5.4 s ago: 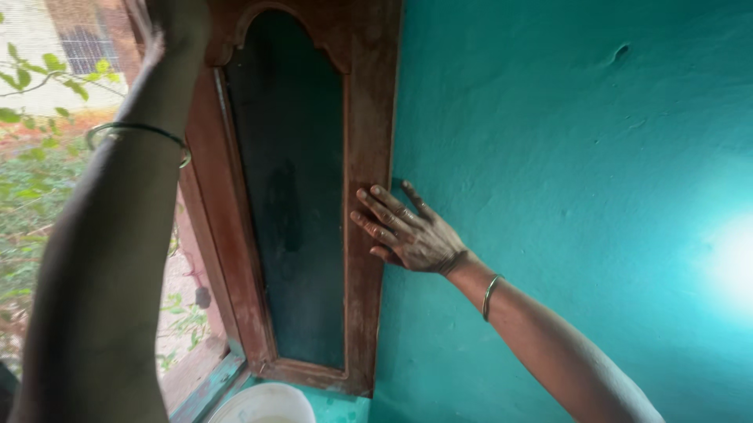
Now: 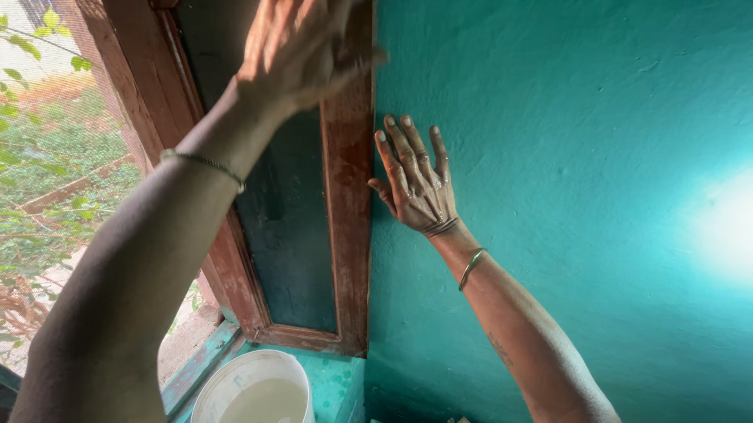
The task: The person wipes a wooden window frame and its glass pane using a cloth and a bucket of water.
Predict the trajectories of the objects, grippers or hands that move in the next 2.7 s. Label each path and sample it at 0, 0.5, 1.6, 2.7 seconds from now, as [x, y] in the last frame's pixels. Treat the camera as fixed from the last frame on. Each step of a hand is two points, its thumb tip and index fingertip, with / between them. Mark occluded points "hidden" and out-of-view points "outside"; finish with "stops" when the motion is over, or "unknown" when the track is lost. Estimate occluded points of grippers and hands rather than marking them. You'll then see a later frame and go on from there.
small grey cloth: hidden [353, 222] outside [104, 2]
left hand: [383, 63]/outside [350, 280]/[372, 217] outside [163, 49]/outside
right hand: [368, 178]/[380, 133] [374, 173]/[378, 134] [349, 215]/[343, 159] [350, 209]/[340, 162]

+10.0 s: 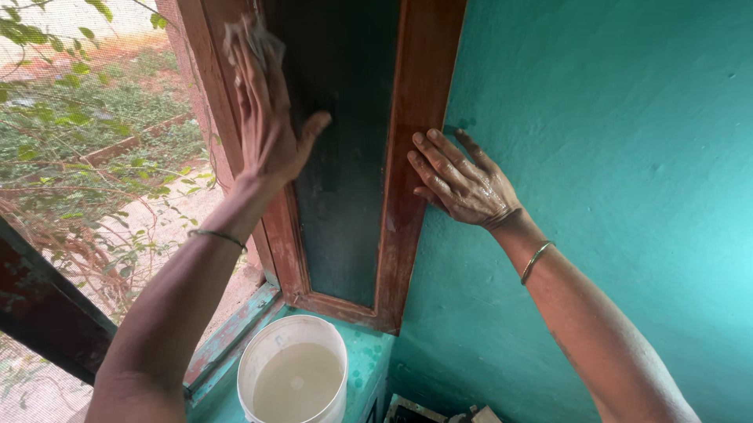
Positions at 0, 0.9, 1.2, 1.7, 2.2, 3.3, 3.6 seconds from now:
small grey cloth: [256, 45] [256, 195] [268, 191] hidden hidden hidden [305, 197]
left hand: [331, 117]/[262, 49] [293, 251]/[263, 195] [302, 245]/[279, 192] [379, 78]/[336, 17] [424, 139]/[395, 53] [379, 126]/[355, 47] [350, 254]/[341, 198]

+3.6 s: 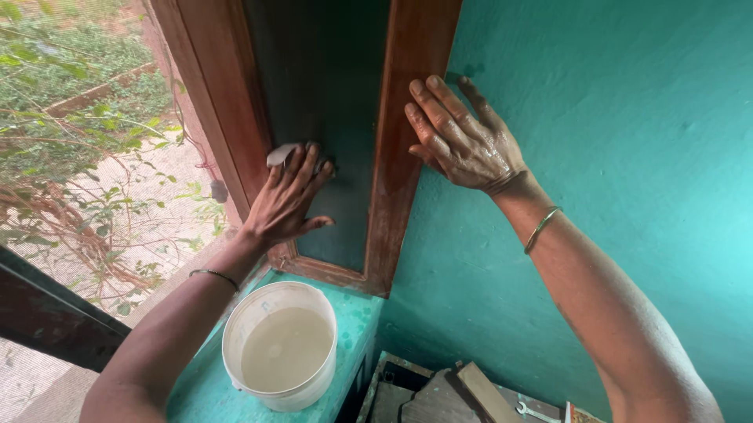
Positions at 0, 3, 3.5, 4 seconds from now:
small grey cloth: [286, 156] hidden outside outside
right hand: [410, 143]/[409, 108] [412, 145]/[419, 105] [416, 146]/[421, 104] [456, 114]/[451, 95]

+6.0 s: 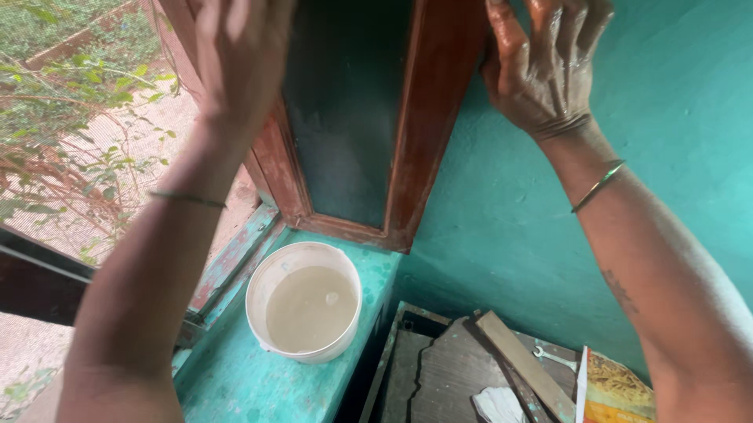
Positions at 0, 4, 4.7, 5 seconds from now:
small grey cloth: hidden [274, 90] outside outside

